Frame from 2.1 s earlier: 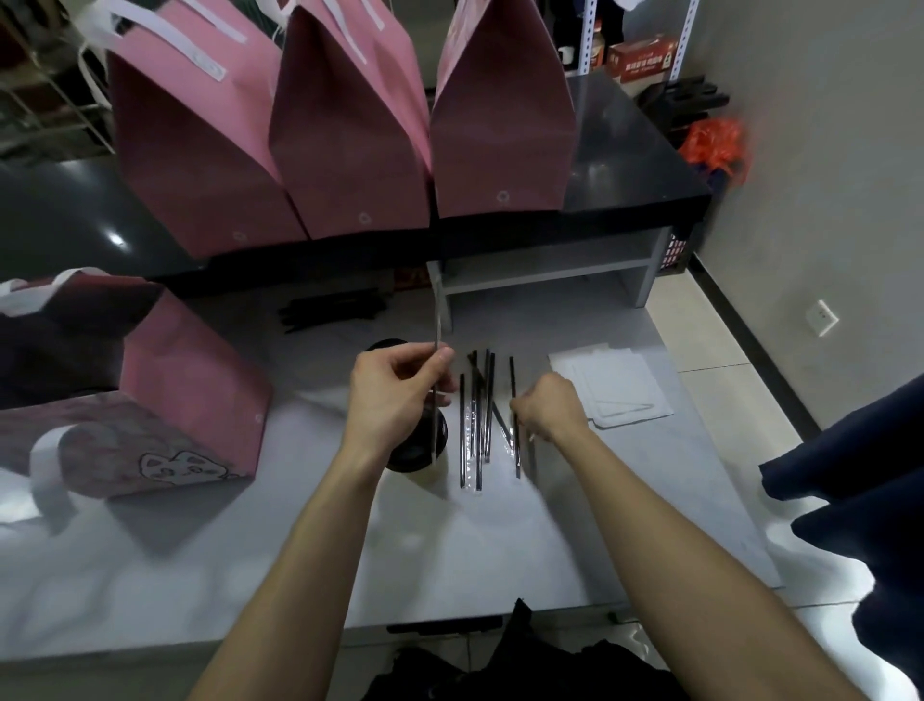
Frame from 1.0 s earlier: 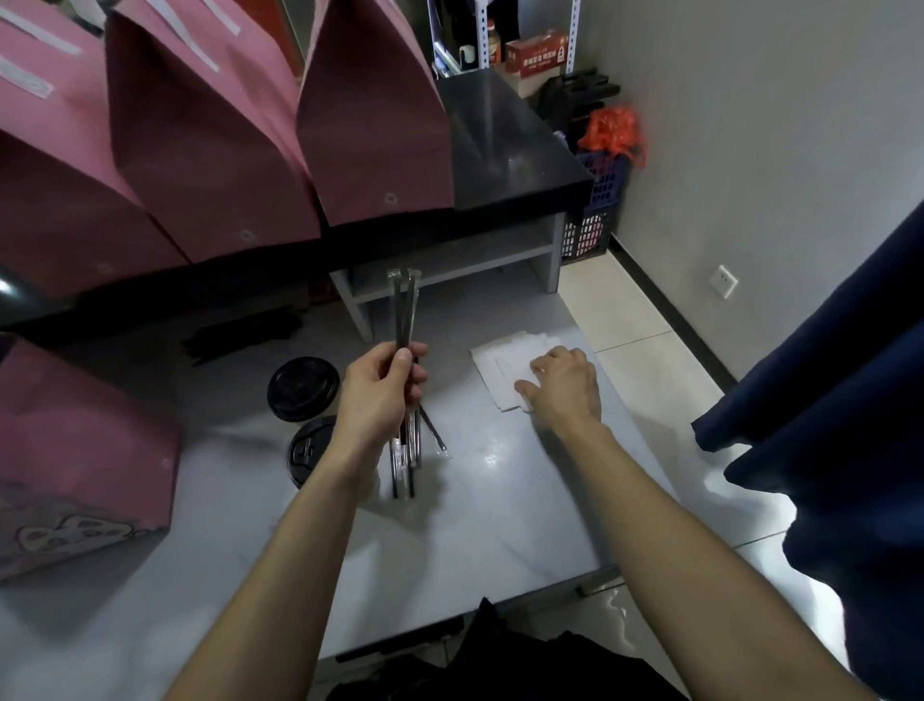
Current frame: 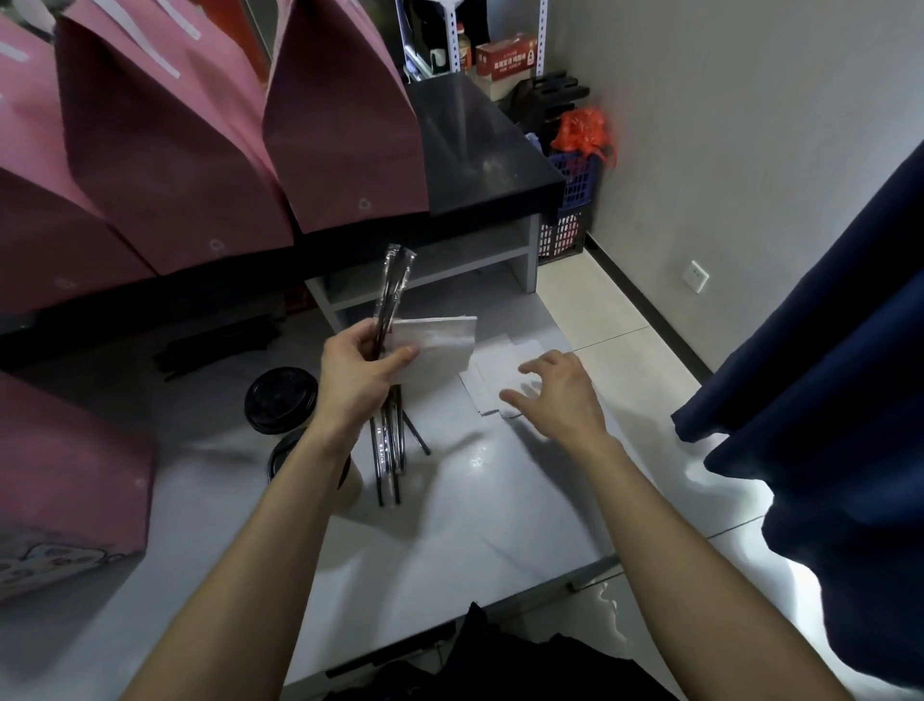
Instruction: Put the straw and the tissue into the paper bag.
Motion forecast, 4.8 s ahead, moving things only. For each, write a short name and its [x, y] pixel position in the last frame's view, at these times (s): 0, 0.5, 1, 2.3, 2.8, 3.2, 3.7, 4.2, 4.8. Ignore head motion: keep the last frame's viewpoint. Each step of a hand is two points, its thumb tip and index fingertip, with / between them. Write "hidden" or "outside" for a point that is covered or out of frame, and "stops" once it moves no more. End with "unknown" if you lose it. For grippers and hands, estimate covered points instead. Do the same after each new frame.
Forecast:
wrapped black straws: [381, 324] [375, 325] [406, 347] [359, 317] [359, 324] [381, 332] [341, 308] [293, 310] outside
white tissues: [433, 345] [425, 349] [445, 386] [414, 354] [412, 359] [429, 377] [398, 339] [267, 305] outside
left hand: [417, 349]/[406, 339] [403, 351]/[399, 339] [420, 370]/[417, 373] [382, 342]/[385, 334] [381, 347]/[383, 340] [402, 356]/[405, 349] [373, 330]/[373, 319] [276, 336]/[274, 338] outside
right hand: [508, 391]/[525, 375] [515, 395]/[521, 387] [532, 368]/[528, 372] [498, 389]/[500, 384] [490, 375]/[493, 381] [495, 319]/[491, 326] [417, 342]/[415, 338] [302, 307]/[300, 309] outside

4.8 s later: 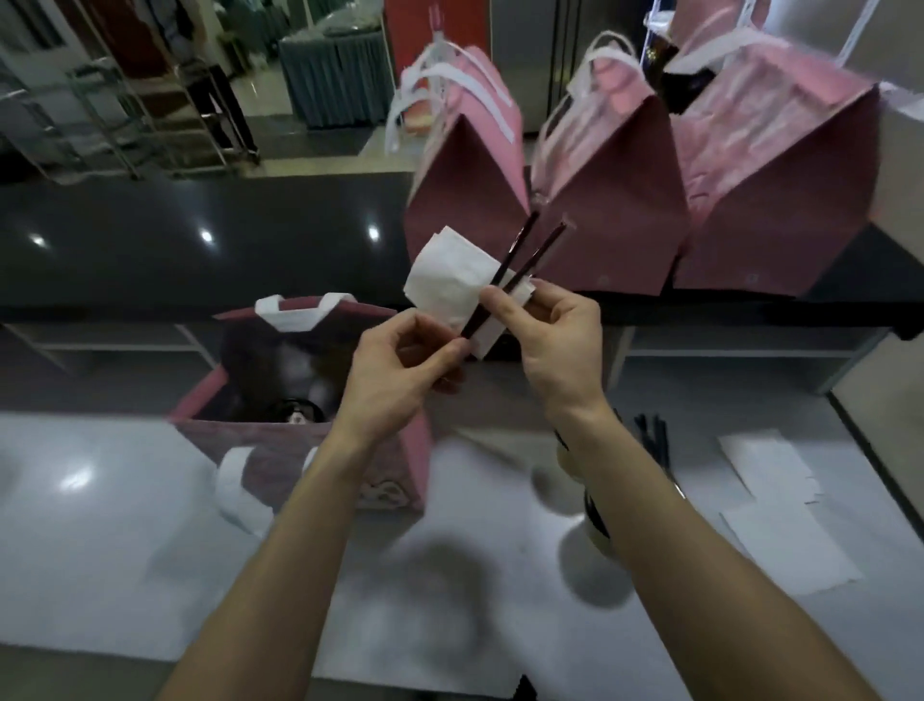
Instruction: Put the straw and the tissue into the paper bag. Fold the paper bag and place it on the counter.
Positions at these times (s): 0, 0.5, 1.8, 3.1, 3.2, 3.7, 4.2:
wrapped black straws: [495, 293] [300, 309] hidden hidden hidden hidden hidden
white tissues: [459, 285] [255, 328] [280, 396] hidden hidden hidden hidden
pink paper bag with white handles: [300, 419] [300, 419] [278, 427] [321, 429] stops
left hand: [464, 347]/[456, 343] [249, 387]/[249, 357] [208, 414]/[227, 321] [258, 387]/[233, 355] [260, 387]/[246, 345] [259, 381]/[250, 369] [272, 374]/[265, 361]
right hand: [488, 293]/[486, 292] [296, 322]/[291, 316] [337, 337]/[331, 330] [388, 382]/[403, 330] [396, 383]/[388, 343] [398, 386]/[379, 369] [375, 388]/[377, 370]

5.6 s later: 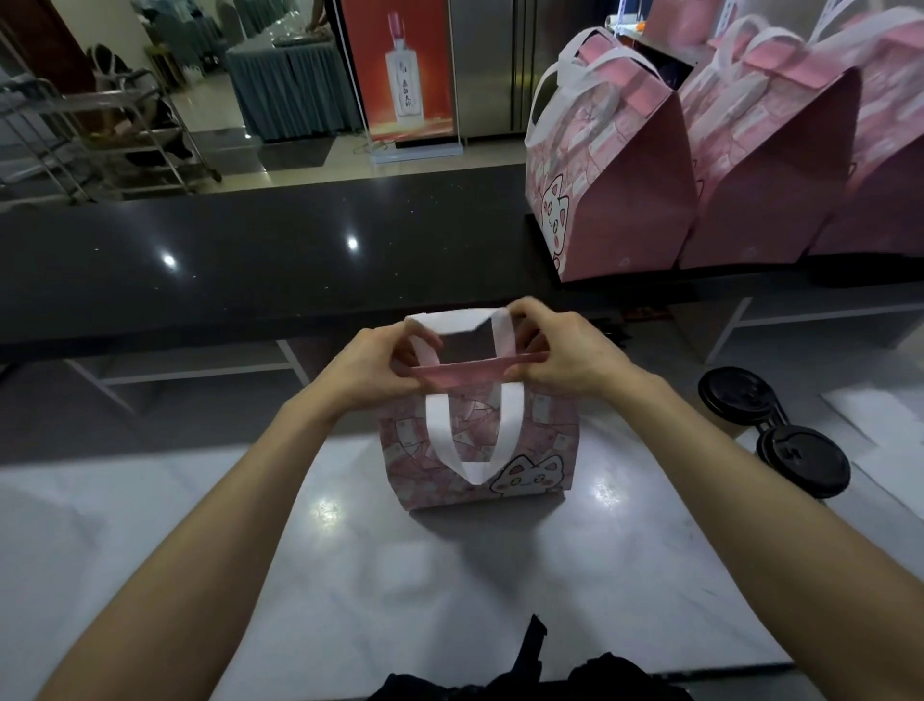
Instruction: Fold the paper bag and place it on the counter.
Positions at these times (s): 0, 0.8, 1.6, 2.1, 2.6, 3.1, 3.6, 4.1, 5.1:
pink paper bag with white handles: [478, 431] [476, 433] [475, 453] [495, 477] [459, 495] [402, 273] [460, 225] [483, 200] [492, 188]
left hand: [444, 389]/[439, 355] [387, 384]/[402, 375] [378, 364]/[368, 364] [462, 586]/[419, 471] [436, 602]/[402, 478] [392, 407]/[312, 267] [473, 321]/[407, 208] [484, 308]/[426, 185] [473, 302]/[449, 210]
right hand: [503, 380]/[506, 334] [541, 377]/[533, 366] [533, 435]/[542, 438] [519, 565]/[558, 456] [488, 598]/[517, 473] [430, 419]/[476, 277] [489, 313]/[508, 223] [537, 423]/[548, 383] [529, 420]/[537, 387]

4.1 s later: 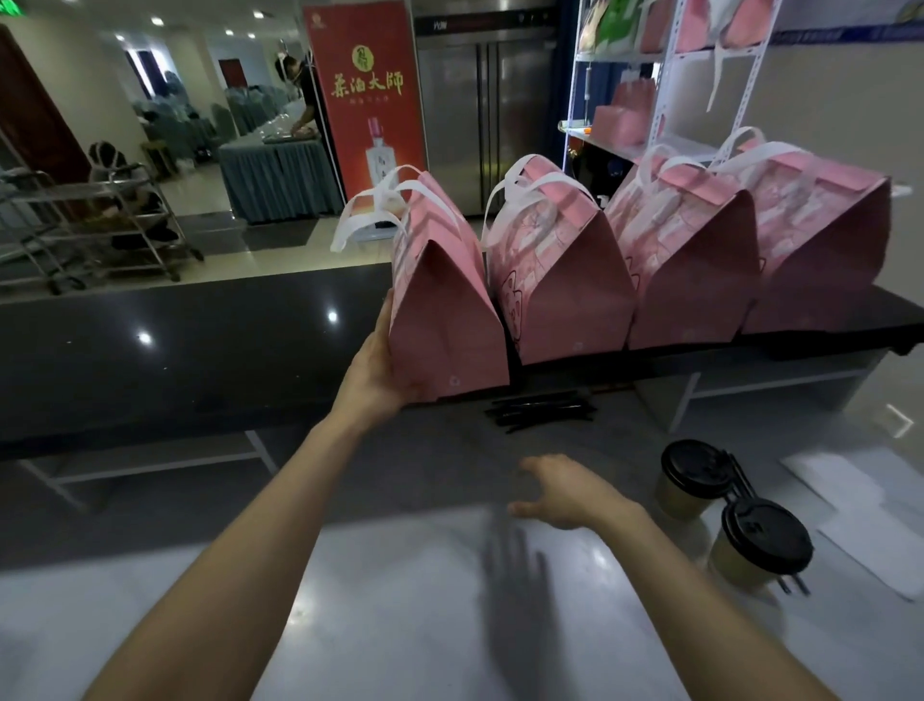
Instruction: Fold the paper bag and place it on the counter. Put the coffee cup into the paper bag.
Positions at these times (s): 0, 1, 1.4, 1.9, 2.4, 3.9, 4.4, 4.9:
pink paper bag with white handles: [445, 296] [453, 283] [457, 285] [452, 268] [451, 275] hidden hidden hidden
left hand: [449, 394]/[392, 284] [440, 387]/[416, 302] [443, 392]/[403, 301] [516, 328]/[513, 281] [530, 338]/[532, 281] outside outside outside
right hand: [508, 505]/[518, 462] [500, 502]/[507, 466] [503, 487]/[510, 456] [612, 278]/[634, 232] [623, 274]/[638, 240] outside outside outside

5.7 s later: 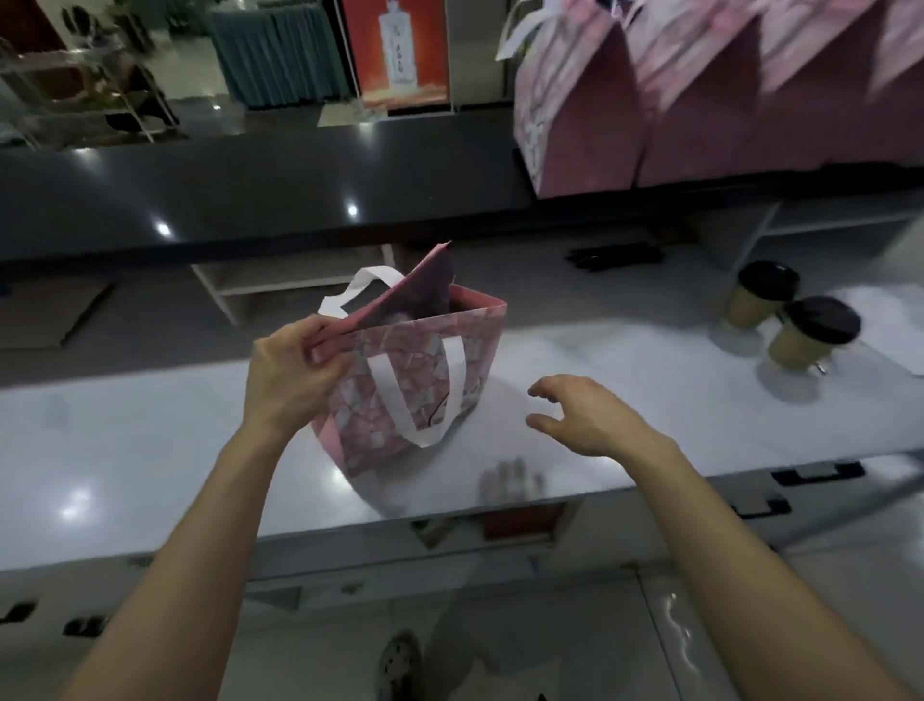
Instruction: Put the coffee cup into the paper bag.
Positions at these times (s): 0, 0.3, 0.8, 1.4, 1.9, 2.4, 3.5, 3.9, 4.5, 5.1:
pink paper bag with white handles: [410, 373] [542, 346] [614, 305] [672, 297] [656, 303] stops
paper coffee cup with black lid: [759, 293] [759, 293] [759, 293] [751, 287] [795, 157] [671, 279] hidden hidden hidden [665, 287]
paper coffee cup with black lid: [811, 332] [811, 332] [811, 332] [811, 332] [811, 332] [811, 332] [811, 332] [817, 321] [846, 147] [661, 295]
left hand: [351, 358]/[352, 327] [490, 315]/[502, 287] [574, 280]/[590, 256] [655, 270]/[609, 229] [669, 294]/[582, 237] [642, 311]/[585, 227] [657, 264]/[639, 230] [785, 258]/[767, 228] [672, 282]/[657, 232] [706, 311]/[645, 215]
right hand: [529, 414]/[533, 389] [627, 388]/[629, 366] [718, 329]/[718, 311] [744, 298]/[749, 272] [795, 131]/[768, 116] [672, 310]/[640, 272] [655, 262]/[635, 255] [802, 319]/[809, 281] [845, 123]/[819, 100] [680, 311]/[632, 260]

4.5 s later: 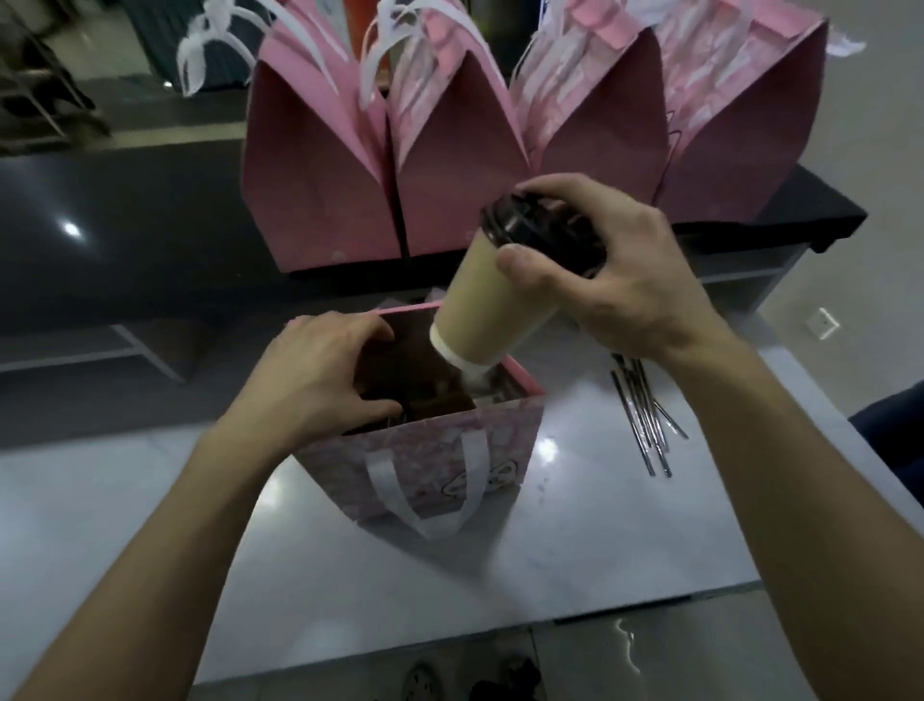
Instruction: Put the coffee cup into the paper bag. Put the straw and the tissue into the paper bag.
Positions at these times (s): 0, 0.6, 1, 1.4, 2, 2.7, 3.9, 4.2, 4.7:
paper coffee cup with black lid: [508, 285] [434, 396] [438, 411] [427, 410] hidden hidden hidden hidden hidden
wrapped black straws: [667, 415] [667, 415] [667, 415] [667, 415] [667, 415] [703, 369] [657, 386] [645, 383] [634, 370]
left hand: [402, 405]/[393, 334] [415, 463]/[374, 313] [415, 458]/[376, 310] [415, 443]/[385, 325] [578, 355]/[568, 316] [625, 390]/[618, 388] [637, 388]/[640, 390] [637, 386]/[642, 390] [621, 387]/[638, 374]
right hand: [502, 250]/[516, 194] [455, 417]/[411, 346] [458, 427]/[418, 369] [428, 439]/[423, 379] [665, 378]/[664, 379] [728, 406]/[726, 412] [672, 396]/[677, 403] [698, 381]/[694, 391] [730, 358]/[722, 366]

